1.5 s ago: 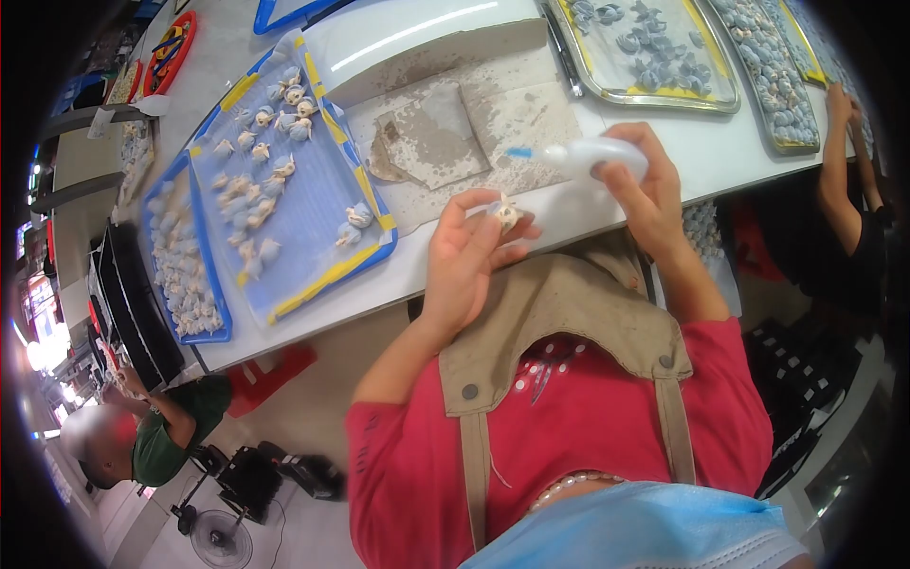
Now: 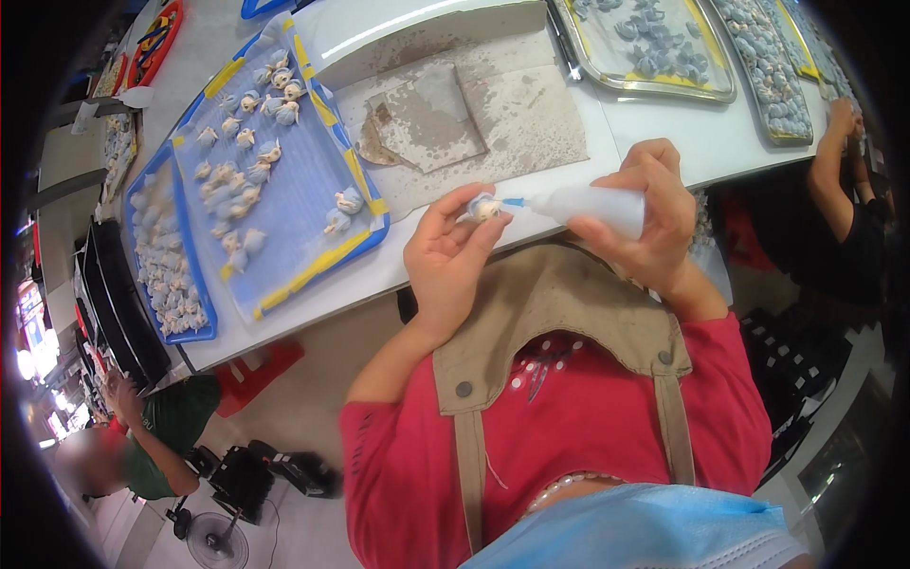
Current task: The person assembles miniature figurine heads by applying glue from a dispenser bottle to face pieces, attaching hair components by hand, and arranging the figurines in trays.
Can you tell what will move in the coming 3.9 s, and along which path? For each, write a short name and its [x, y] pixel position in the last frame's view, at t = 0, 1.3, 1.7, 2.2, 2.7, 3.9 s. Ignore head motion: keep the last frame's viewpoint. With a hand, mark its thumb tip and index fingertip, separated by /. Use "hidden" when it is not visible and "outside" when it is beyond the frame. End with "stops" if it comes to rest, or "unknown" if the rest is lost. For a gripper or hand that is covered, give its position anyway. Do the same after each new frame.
glue bottle with blue nozzle: [590, 211] [534, 86] stops
miniature figurine head: [482, 208] [462, 209] [492, 209] [500, 222] [489, 208] [515, 243]
gray-blue hair piece: hidden hidden [573, 58] [515, 218] [493, 203] [517, 246]
left hand: [495, 224]/[478, 186] [468, 227]/[454, 184] [500, 229]/[489, 184] [508, 235]/[501, 194] [491, 222]/[488, 180] [515, 258]/[526, 225]
right hand: [575, 217]/[606, 190] [603, 48]/[621, 41] [582, 75]/[578, 42] [533, 222]/[490, 206] [521, 222]/[524, 209] [530, 279]/[494, 221]

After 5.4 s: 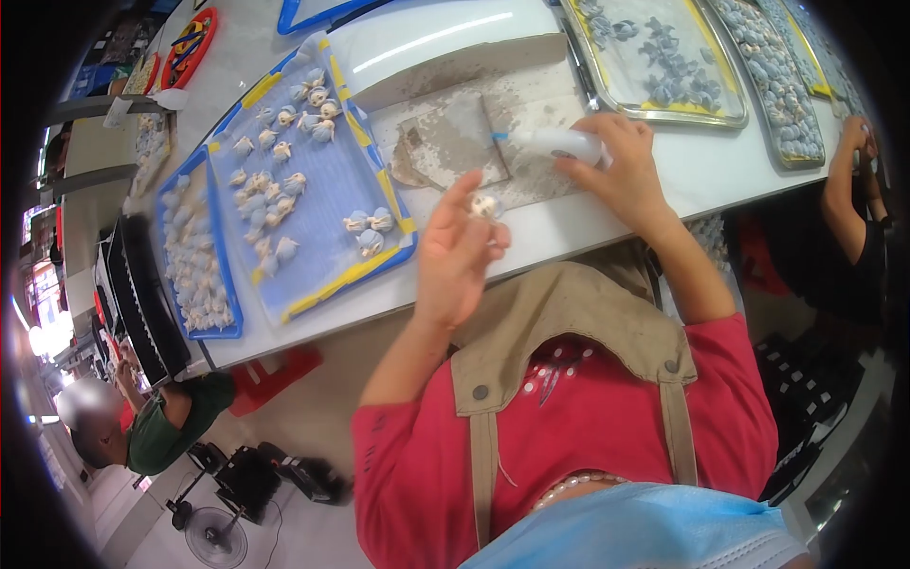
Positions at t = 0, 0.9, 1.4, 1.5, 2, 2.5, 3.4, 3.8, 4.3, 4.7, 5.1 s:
glue bottle with blue nozzle: [563, 147] [605, 239] [592, 242] [596, 241] [602, 234] [604, 212] [559, 133] stops
miniature figurine head: [483, 205] [504, 234] [502, 236] [503, 236] [496, 234] [489, 231] [512, 232] [536, 238] [517, 239] [519, 233] [525, 238]
gray-blue hair piece: hidden hidden hidden hidden hidden hidden hidden [557, 233] [520, 238] [523, 230] [530, 235]
left hand: [484, 224]/[478, 179] [513, 250]/[501, 216] stops
right hand: [567, 162]/[580, 129] [586, 249]/[618, 219] [575, 252]/[604, 223] [577, 251]/[608, 221] [587, 243]/[616, 215] [589, 218]/[611, 194] [631, 45]/[627, 26] [571, 239]/[550, 225] [548, 245]/[533, 225] [548, 248]/[543, 234] [548, 249]/[540, 197]

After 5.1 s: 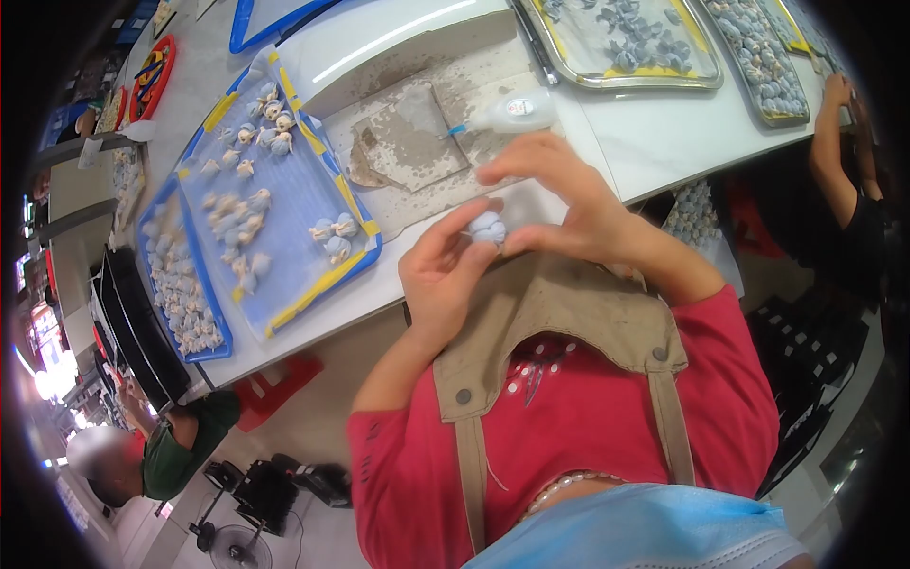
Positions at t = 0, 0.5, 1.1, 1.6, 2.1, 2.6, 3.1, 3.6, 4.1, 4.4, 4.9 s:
glue bottle with blue nozzle: [516, 114] [516, 114] [516, 114] [516, 114] [516, 114] [514, 109] [544, 126] [596, 205] [568, 220] [573, 218] [575, 212]
miniature figurine head: [486, 228] [496, 240] [498, 253] [519, 253] [300, 206] [310, 219] stops
miniature figurine head: [280, 144] [280, 144] [280, 144] [280, 144] [280, 144] [282, 148] [456, 214] [478, 220] [466, 231] [466, 229] [475, 228]
gray-blue hair piece: [488, 225] [496, 241] [499, 256] [522, 256] hidden hidden hidden hidden hidden hidden hidden
left hand: [490, 243]/[479, 198] [492, 253]/[493, 226] [506, 275]/[501, 227] [527, 273]/[530, 238] [314, 210]/[294, 188] [287, 149]/[269, 133] [456, 226]/[443, 184] [495, 237]/[474, 201] [486, 246]/[465, 209] [480, 244]/[461, 209] [484, 239]/[469, 211]
right hand: [508, 236]/[490, 184] [506, 258]/[483, 213] [516, 285]/[478, 218] [529, 267]/[493, 225] [494, 245]/[457, 192] [517, 102]/[517, 79] [536, 143]/[547, 109] [574, 218]/[602, 182] [543, 235]/[570, 201] [549, 233]/[578, 196] [554, 224]/[584, 192]

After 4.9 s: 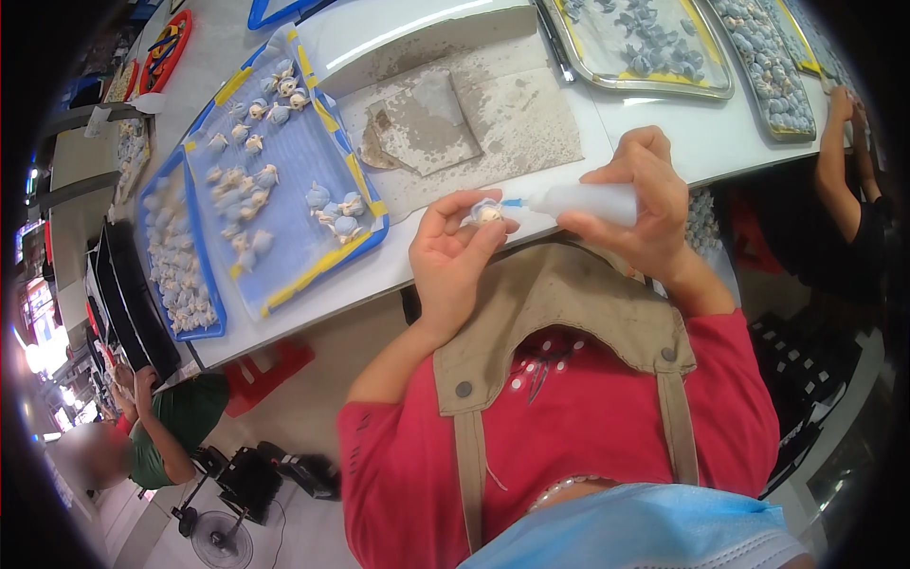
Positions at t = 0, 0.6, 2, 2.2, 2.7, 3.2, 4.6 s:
glue bottle with blue nozzle: [587, 203] [553, 135] [524, 100] stops
miniature figurine head: [486, 213] [464, 214] [497, 216] [491, 211] [504, 217] [522, 239] [337, 178]
gray-blue hair piece: hidden hidden [506, 215] [492, 209] [506, 216] [527, 240] hidden
left hand: [495, 224]/[482, 196] [466, 228]/[449, 193] [500, 228]/[494, 192] [486, 221]/[482, 185] [507, 234]/[500, 195] [538, 269]/[534, 206] [288, 168]/[270, 157]
right hand: [567, 213]/[598, 183] [545, 131]/[559, 114] [520, 223]/[482, 202] [518, 221]/[497, 192] [526, 225]/[519, 177] [540, 266]/[497, 205] [549, 144]/[537, 123]

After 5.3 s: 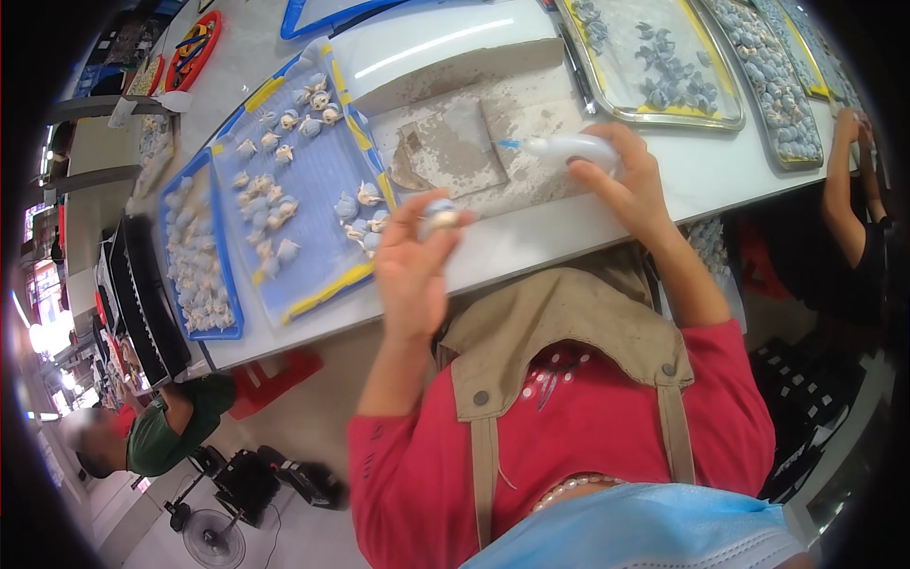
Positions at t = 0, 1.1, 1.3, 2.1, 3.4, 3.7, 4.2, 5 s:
glue bottle with blue nozzle: [576, 152] [597, 239] [605, 235] [595, 182] [557, 139] stops
miniature figurine head: [441, 216] [501, 239] [501, 237] [491, 234] [526, 235] [516, 239] [509, 230] [538, 264]
gray-blue hair piece: hidden hidden hidden hidden [555, 231] [526, 238] [512, 227] [545, 265]
left hand: [444, 231]/[428, 190] [513, 259]/[501, 222] [510, 251]/[496, 221] [495, 247]/[484, 219] [538, 251]/[530, 205] [521, 251]/[513, 209] [515, 243]/[512, 207] [545, 278]/[552, 241]
right hand: [573, 167]/[585, 140] [582, 248]/[608, 220] [590, 242]/[617, 215] [589, 182]/[602, 170] [571, 257]/[545, 225] [540, 258]/[515, 233] [538, 243]/[535, 230] [559, 290]/[526, 231]

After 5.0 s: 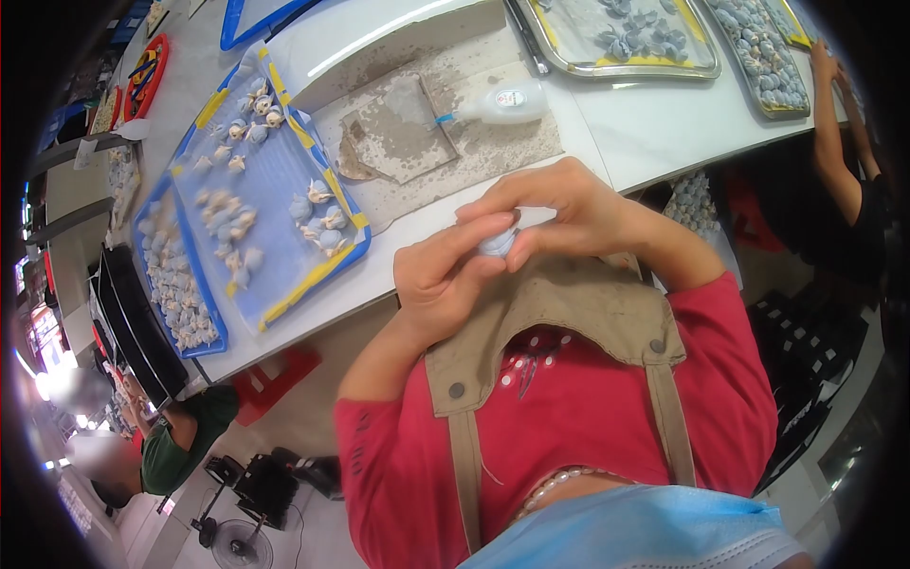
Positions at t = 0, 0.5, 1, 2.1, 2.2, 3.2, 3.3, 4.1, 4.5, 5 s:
glue bottle with blue nozzle: [505, 104] [505, 104] [491, 102] [576, 196] [567, 204] [559, 201] [556, 202] [515, 116] [505, 105] [505, 105]
miniature figurine head: [496, 242] [362, 226] [304, 246] stops
miniature figurine head: hidden hidden [236, 213] [459, 212] [458, 216] [456, 216] [456, 217] [434, 220] [471, 209] [487, 217]
gray-blue hair piece: hidden hidden hidden hidden hidden hidden hidden hidden [591, 25] [494, 215]
left hand: [499, 259]/[501, 218] [365, 241]/[338, 215] [250, 225]/[234, 206] [471, 229]/[455, 190] [470, 231]/[453, 193] [460, 227]/[452, 194] [460, 227]/[452, 194] [445, 242]/[425, 201] [477, 227]/[466, 185] [495, 228]/[487, 187]
right hand: [513, 270]/[470, 211] [440, 267]/[399, 197] [493, 121]/[485, 104] [552, 209]/[576, 174] [541, 220]/[567, 181] [537, 213]/[567, 179] [537, 213]/[564, 178] [518, 111]/[532, 87] [590, 38]/[592, 13] [509, 221]/[457, 206]

